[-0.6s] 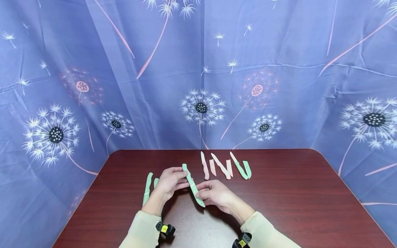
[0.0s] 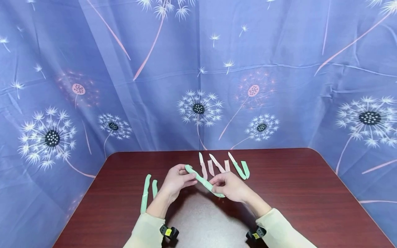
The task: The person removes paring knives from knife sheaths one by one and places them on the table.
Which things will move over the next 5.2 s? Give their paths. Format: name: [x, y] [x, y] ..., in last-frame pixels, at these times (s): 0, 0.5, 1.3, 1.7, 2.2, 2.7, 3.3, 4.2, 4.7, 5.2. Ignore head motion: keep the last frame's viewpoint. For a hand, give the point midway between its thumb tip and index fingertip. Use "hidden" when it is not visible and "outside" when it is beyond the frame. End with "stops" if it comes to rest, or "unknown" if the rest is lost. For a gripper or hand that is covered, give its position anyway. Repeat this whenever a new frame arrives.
green-handled paring knife: [198, 176] [203, 178] [206, 173] [208, 171] [211, 170] [211, 170] [212, 169] [211, 167] stops
green knife sheath: [213, 189] [217, 182] [219, 174] [219, 171] [219, 169] [219, 169] [220, 168] stops
left hand: [196, 172] [202, 174] [208, 173] [209, 171] [208, 170] [209, 169] [210, 169] [208, 166] stops
right hand: [212, 189] [219, 183] [223, 173] [223, 171] [223, 170] [223, 170] [225, 170] [227, 168] stops

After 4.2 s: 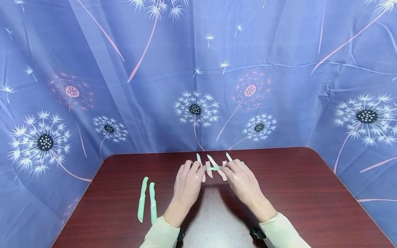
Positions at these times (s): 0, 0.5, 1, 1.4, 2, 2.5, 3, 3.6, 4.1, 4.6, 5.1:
green-handled paring knife: [208, 169] [207, 168] [207, 167] [206, 167] [204, 167] [202, 166] [201, 165] [205, 165] [220, 173] [234, 188] [239, 195]
green knife sheath: [218, 168] [219, 168] [220, 167] [220, 167] [221, 166] [222, 165] [223, 165] [231, 163] [243, 170] [251, 185] [250, 193]
left hand: [205, 167] [204, 167] [203, 166] [201, 166] [199, 166] [197, 165] [196, 165] [201, 166] [217, 176] [235, 190] [239, 196]
right hand: [225, 170] [225, 169] [226, 169] [226, 169] [229, 168] [230, 167] [232, 165] [237, 165] [246, 172] [251, 181] [251, 190]

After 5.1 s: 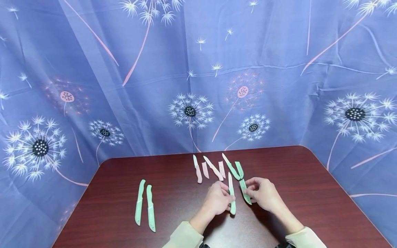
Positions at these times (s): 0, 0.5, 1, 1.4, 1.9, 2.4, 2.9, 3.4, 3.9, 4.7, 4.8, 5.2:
left hand: [235, 195] [236, 196] [236, 197] [236, 198] [236, 197] [236, 196] [229, 191] [214, 184] [195, 183] [157, 184] [154, 185] [152, 188]
right hand: [246, 189] [245, 192] [245, 193] [245, 193] [245, 193] [245, 193] [243, 187] [233, 184] [221, 184] [201, 187] [198, 189] [189, 193]

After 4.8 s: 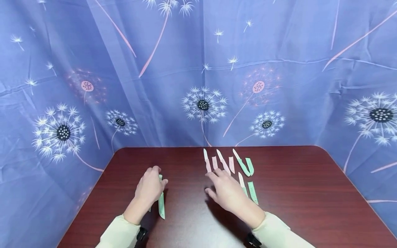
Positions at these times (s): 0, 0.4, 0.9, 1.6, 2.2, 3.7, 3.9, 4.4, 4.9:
green-handled paring knife: [161, 179] [161, 185] [162, 188] [161, 188] [161, 187] [166, 183] [171, 181] [182, 178] [196, 175]
green knife sheath: [162, 207] [162, 208] [160, 208] [161, 208] [159, 207] [172, 199] [177, 197] [190, 194] [206, 190]
left hand: [165, 176] [163, 179] [162, 180] [161, 180] [164, 182] [171, 176] [174, 173] [183, 170] [195, 168]
right hand: [208, 182] [199, 186] [190, 190] [185, 194] [182, 193] [174, 194] [178, 193] [191, 191] [207, 187]

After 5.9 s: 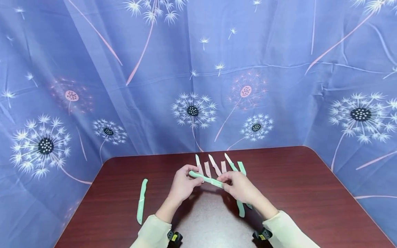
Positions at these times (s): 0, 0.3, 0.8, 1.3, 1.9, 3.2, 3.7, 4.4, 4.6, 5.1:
green-handled paring knife: [203, 178] [205, 177] [207, 175] [208, 174] [211, 173] [209, 172] [208, 172] stops
green knife sheath: [219, 185] [220, 181] [220, 177] [218, 174] [216, 173] [216, 172] [216, 172] [218, 170] stops
right hand: [221, 185] [223, 181] [224, 177] [224, 174] [223, 173] [224, 173] [225, 172] [226, 172] stops

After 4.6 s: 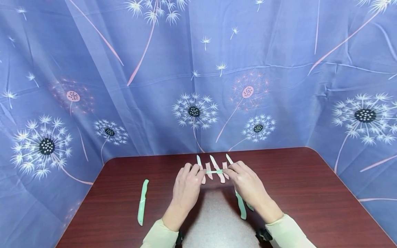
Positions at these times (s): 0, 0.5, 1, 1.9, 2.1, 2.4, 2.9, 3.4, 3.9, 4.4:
green-handled paring knife: [208, 172] [207, 172] [207, 172] [204, 171] [204, 170] [202, 169] [197, 169] [198, 174] [204, 182] [211, 193]
green knife sheath: [220, 172] [221, 171] [221, 171] [222, 170] [222, 170] [224, 169] [228, 167] [230, 172] [229, 182] [229, 190]
left hand: [204, 171] [203, 171] [202, 171] [200, 170] [199, 170] [198, 170] [195, 171] [199, 177] [206, 186] [214, 195]
right hand: [230, 173] [230, 172] [230, 172] [232, 171] [233, 171] [234, 170] [234, 170] [233, 175] [232, 182] [231, 186]

